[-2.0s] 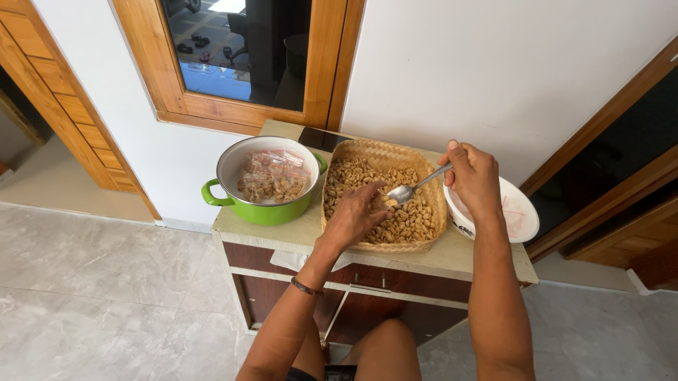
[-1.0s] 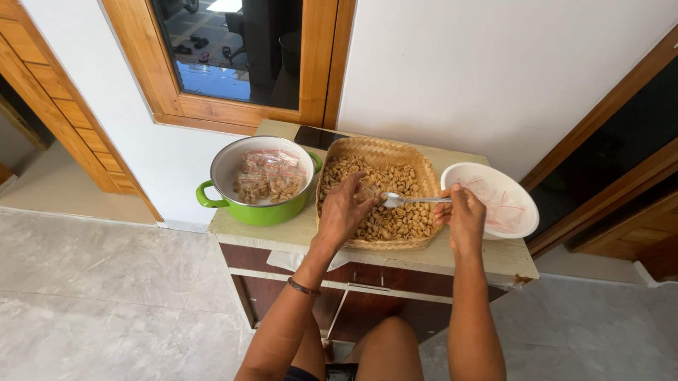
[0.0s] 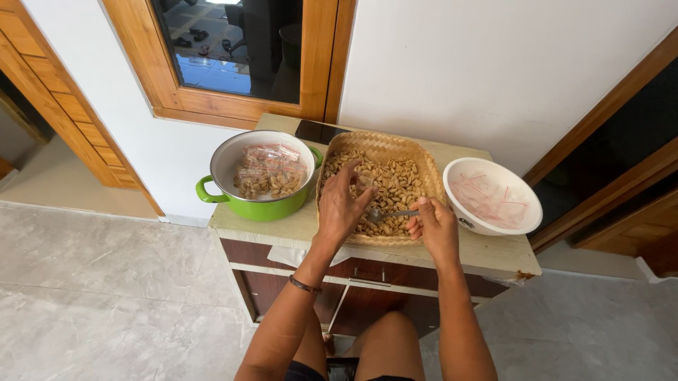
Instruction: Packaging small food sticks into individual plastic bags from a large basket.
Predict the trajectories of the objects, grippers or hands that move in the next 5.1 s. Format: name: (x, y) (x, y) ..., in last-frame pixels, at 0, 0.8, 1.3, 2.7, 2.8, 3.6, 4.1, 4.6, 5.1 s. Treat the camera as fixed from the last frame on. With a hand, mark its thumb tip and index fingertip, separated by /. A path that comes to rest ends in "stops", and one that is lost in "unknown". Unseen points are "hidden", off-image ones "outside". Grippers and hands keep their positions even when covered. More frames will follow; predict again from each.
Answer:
metal spoon: (396, 214) (413, 185) (411, 214) (440, 234) stops
small clear plastic bag: (362, 188) (370, 183) (369, 187) (373, 205) (373, 205) (379, 201) (387, 198) (390, 199) (353, 153)
left hand: (375, 189)/(359, 161) (377, 195)/(361, 165) (386, 195)/(370, 166) (373, 188)/(372, 191) (375, 188)/(373, 191) (389, 205)/(386, 194) (384, 214)/(383, 193) (387, 220)/(386, 193) (355, 167)/(341, 146)
right hand: (424, 198)/(411, 208) (454, 186)/(438, 190) (442, 214)/(433, 217) (381, 196)/(379, 195) (383, 196)/(381, 195) (389, 194)/(388, 194) (386, 198)/(392, 187) (384, 201)/(396, 182) (392, 197)/(409, 177)

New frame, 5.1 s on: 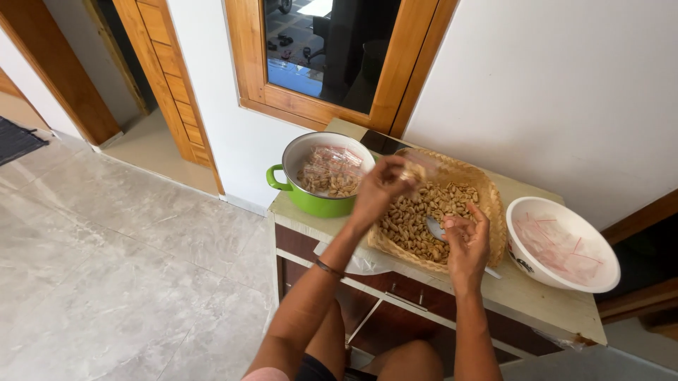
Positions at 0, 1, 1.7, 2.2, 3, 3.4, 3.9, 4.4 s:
left hand: (417, 183)/(407, 161) (321, 169)/(330, 145) (431, 225)/(433, 213) (433, 227)/(432, 215) stops
right hand: (448, 221)/(469, 205) (443, 223)/(461, 205) (550, 236)/(553, 222) (542, 243)/(539, 235) (523, 254)/(523, 235) (542, 239)/(539, 237) (546, 225)/(551, 219) (577, 218)/(571, 216)

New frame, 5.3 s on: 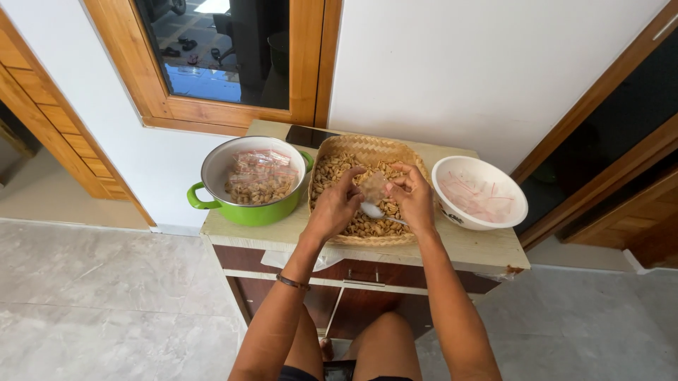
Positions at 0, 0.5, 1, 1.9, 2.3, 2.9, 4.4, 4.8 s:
small clear plastic bag: (374, 187) (376, 194) (376, 197) (376, 203) (373, 202) (373, 206) (368, 200) (369, 198)
left hand: (359, 198)/(364, 172) (376, 194)/(364, 207) (369, 195)/(373, 198) (376, 196)/(376, 204) (372, 197)/(371, 204) (372, 198)/(363, 210) (378, 208)/(375, 188) (377, 207)/(373, 189)
right hand: (388, 184)/(394, 165) (376, 195)/(379, 177) (380, 201)/(386, 184) (383, 202)/(379, 192) (374, 205)/(376, 194) (380, 204)/(374, 205) (378, 203)/(376, 196) (381, 203)/(378, 202)

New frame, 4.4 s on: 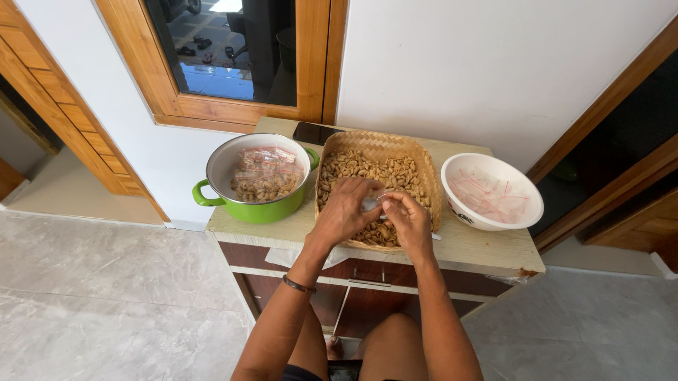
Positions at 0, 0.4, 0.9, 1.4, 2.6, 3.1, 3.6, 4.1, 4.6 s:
metal spoon: (377, 208) (377, 208) (377, 208) (377, 208) (404, 225) (414, 218) (432, 214) (414, 180) (407, 168)
small clear plastic bag: (374, 200) (374, 198) (377, 200) (365, 189) (362, 186) (363, 192) (363, 191) (373, 191) (374, 190)
left hand: (384, 209)/(381, 188) (383, 208)/(379, 189) (384, 212)/(381, 190) (374, 201)/(367, 177) (373, 197)/(362, 171) (372, 200)/(363, 174) (373, 201)/(365, 171) (375, 207)/(371, 170) (378, 207)/(372, 173)
right hand: (384, 203)/(382, 196) (387, 204)/(385, 203) (388, 204)/(386, 205) (444, 200)/(448, 194) (434, 209)/(420, 215) (454, 205)/(445, 208) (468, 201)/(458, 204) (448, 158)/(439, 164) (437, 137)/(427, 148)

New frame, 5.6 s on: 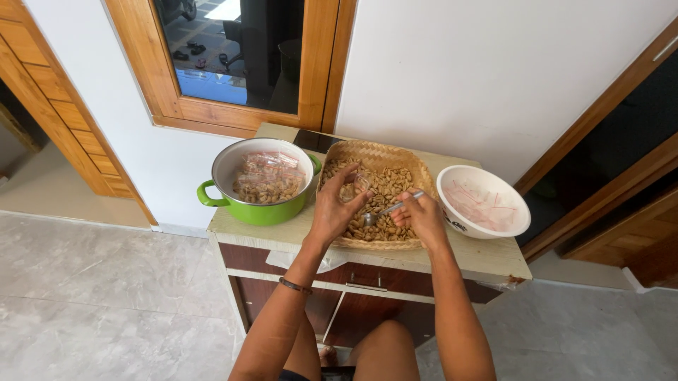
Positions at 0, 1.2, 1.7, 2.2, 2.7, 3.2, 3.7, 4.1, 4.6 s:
metal spoon: (390, 208) (408, 225) (397, 223) stops
small clear plastic bag: (357, 189) (359, 194) (358, 194) (365, 196) (390, 206) (375, 205) stops
left hand: (374, 193)/(359, 163) (371, 199)/(360, 171) (373, 201)/(362, 173) (373, 200)/(366, 175) (366, 186)/(364, 177) (373, 192)/(372, 190) (370, 193)/(373, 191) (372, 192)/(373, 192) (373, 197)/(375, 198)
right hand: (407, 193)/(398, 199) (433, 213)/(440, 210) (437, 205)/(439, 208) (369, 194)/(367, 197) (398, 196)/(395, 197) (380, 198)/(378, 200) stops

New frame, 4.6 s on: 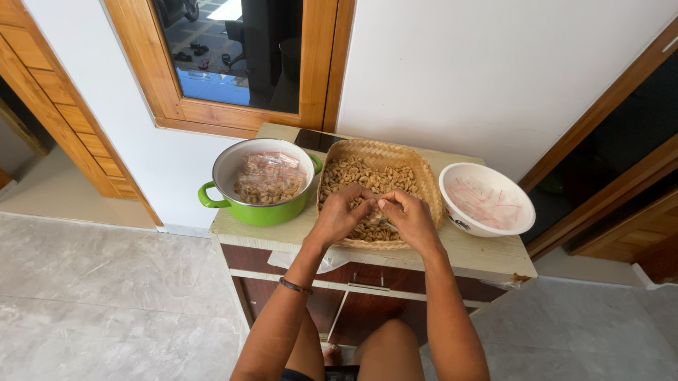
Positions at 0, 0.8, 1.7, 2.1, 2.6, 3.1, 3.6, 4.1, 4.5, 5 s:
small clear plastic bag: (375, 211) (377, 211) (376, 210) (377, 210) (385, 205) (376, 180) (279, 169) hidden hidden hidden
left hand: (374, 198)/(375, 199) (374, 199)/(376, 198) (375, 201)/(376, 202) (372, 197)/(374, 200) (383, 222)/(382, 208) (376, 196)/(364, 202) (280, 188)/(277, 175) (286, 202)/(281, 194) (280, 188)/(279, 181) (350, 180)/(352, 170)
right hand: (380, 202)/(377, 201) (385, 203)/(385, 200) (381, 204)/(379, 203) (382, 205)/(381, 204) (399, 201)/(400, 202) (423, 207)/(422, 201) (426, 210)/(422, 206) (434, 210)/(431, 207) (502, 182)/(501, 176) (469, 196)/(470, 194)

